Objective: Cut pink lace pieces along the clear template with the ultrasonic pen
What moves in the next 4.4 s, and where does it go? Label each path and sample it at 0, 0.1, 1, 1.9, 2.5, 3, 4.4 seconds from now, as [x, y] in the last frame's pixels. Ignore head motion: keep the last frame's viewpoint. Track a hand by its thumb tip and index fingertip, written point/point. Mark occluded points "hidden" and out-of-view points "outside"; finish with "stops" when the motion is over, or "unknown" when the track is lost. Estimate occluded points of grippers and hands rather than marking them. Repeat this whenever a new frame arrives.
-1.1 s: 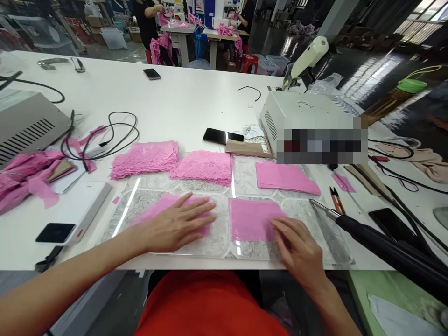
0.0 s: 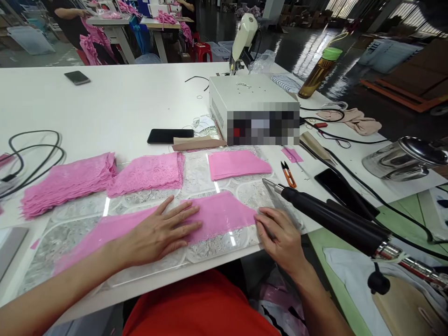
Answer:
black ultrasonic cutting pen: [337, 222] [337, 222] [354, 213] [379, 234] [374, 233] [335, 235] [258, 244]
left hand: [186, 242]/[203, 224] [189, 241]/[206, 224] [231, 230]/[247, 223] [233, 231]/[248, 224] [233, 231]/[249, 225] [198, 232]/[212, 227] [173, 245]/[197, 244]
right hand: [261, 223]/[254, 216] [265, 224]/[259, 219] [331, 202]/[337, 184] [352, 229]/[339, 214] [350, 230]/[338, 216] [345, 240]/[326, 219] [246, 251]/[234, 231]

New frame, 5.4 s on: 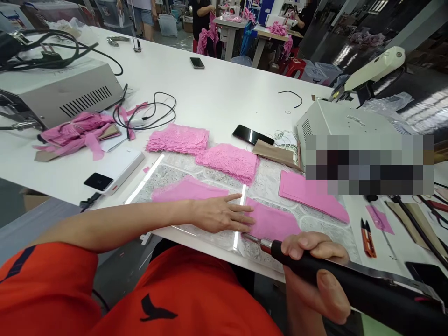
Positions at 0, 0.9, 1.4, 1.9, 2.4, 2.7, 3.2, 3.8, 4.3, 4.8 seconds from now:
black ultrasonic cutting pen: [354, 283] [302, 266] [296, 261] [296, 262] [297, 256] [293, 253] [284, 254] [267, 237] [270, 235] [276, 240]
left hand: [232, 226]/[250, 238] [194, 223]/[211, 219] [191, 222]/[208, 218] [190, 223]/[208, 219] [190, 224]/[207, 219] [190, 223]/[207, 219] [185, 214]/[202, 212] [174, 204]/[189, 198] [184, 197]/[197, 194] [178, 191]/[190, 189]
right hand: [322, 270]/[317, 255] [284, 261]/[278, 238] [277, 257]/[273, 237] [279, 255]/[274, 235] [277, 251]/[273, 231] [273, 248]/[269, 233] [271, 249]/[269, 233] [265, 239]/[264, 224] [270, 242]/[268, 229] [274, 242]/[271, 227]

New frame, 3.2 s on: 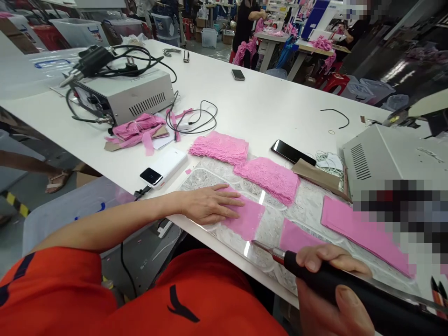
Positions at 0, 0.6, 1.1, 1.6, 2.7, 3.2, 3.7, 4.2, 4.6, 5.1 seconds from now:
black ultrasonic cutting pen: [361, 299] [333, 271] [334, 270] [347, 279] hidden hidden hidden [251, 213] [243, 211] [242, 211]
left hand: [225, 220]/[240, 221] [213, 208]/[226, 204] [222, 202]/[234, 202] [219, 196]/[230, 196] [196, 194]/[219, 201] [195, 193]/[218, 201] [195, 192]/[218, 199] [196, 194]/[210, 206] stops
right hand: [341, 287]/[336, 268] [330, 273]/[329, 256] [334, 277]/[331, 261] [344, 280]/[340, 261] unknown

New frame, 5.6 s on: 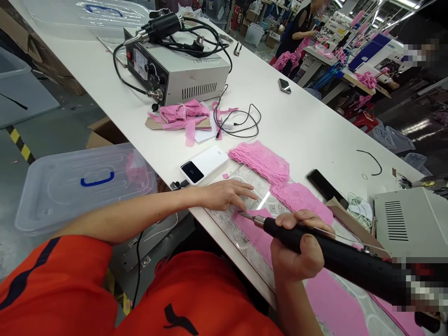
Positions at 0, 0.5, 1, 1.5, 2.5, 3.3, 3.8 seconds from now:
black ultrasonic cutting pen: [335, 257] [328, 249] [407, 274] [374, 251] [383, 255] outside outside
left hand: [229, 199]/[244, 215] [230, 200]/[241, 215] [244, 214]/[255, 218] [251, 227]/[262, 227] [251, 226]/[263, 226] [291, 266]/[300, 253] [292, 268]/[299, 254]
right hand: [302, 234]/[305, 226] [296, 229]/[300, 225] [363, 242]/[367, 236] [342, 226]/[345, 221] [356, 231]/[359, 226] [430, 305]/[434, 299] [419, 299]/[429, 294]

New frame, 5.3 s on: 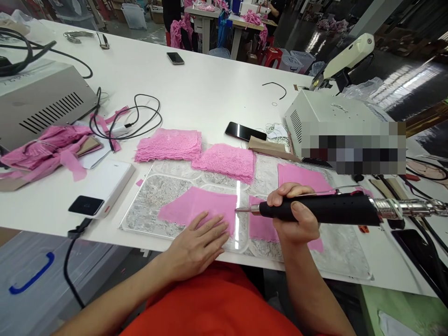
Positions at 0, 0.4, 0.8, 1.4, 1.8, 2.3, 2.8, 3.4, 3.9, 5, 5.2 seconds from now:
black ultrasonic cutting pen: [322, 208] [330, 213] [324, 212] [316, 206] [287, 194] [285, 194] [268, 190] [264, 189] [234, 184] [218, 190] [217, 189]
left hand: [221, 247]/[232, 237] [221, 251]/[232, 238] [221, 251]/[232, 238] [204, 222]/[212, 210] [208, 218]/[213, 204] [208, 219]/[211, 204] [196, 219]/[200, 202] [190, 222]/[194, 206] [169, 233]/[177, 219] stops
right hand: [292, 204]/[291, 198] [303, 210]/[296, 201] [297, 214]/[290, 204] [289, 198]/[288, 189] [262, 187]/[264, 180] [260, 186]/[262, 183] [244, 183]/[246, 177] [241, 182]/[243, 179] [212, 178]/[215, 174] [199, 187]/[201, 183] [198, 187]/[200, 183]

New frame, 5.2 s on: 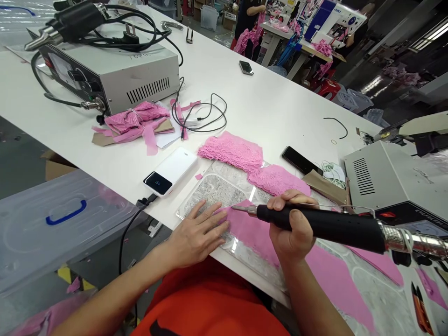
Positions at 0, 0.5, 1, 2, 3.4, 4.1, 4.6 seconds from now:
black ultrasonic cutting pen: [323, 224] [390, 241] outside outside outside outside outside
left hand: [222, 237]/[230, 225] [225, 237]/[238, 228] [305, 270]/[309, 262] [306, 269]/[313, 254] [312, 260]/[316, 247] [324, 274]/[328, 260] [327, 280]/[328, 262]
right hand: [291, 210]/[293, 206] [344, 220]/[346, 211] [431, 274]/[431, 263] [431, 272]/[437, 263] outside outside outside

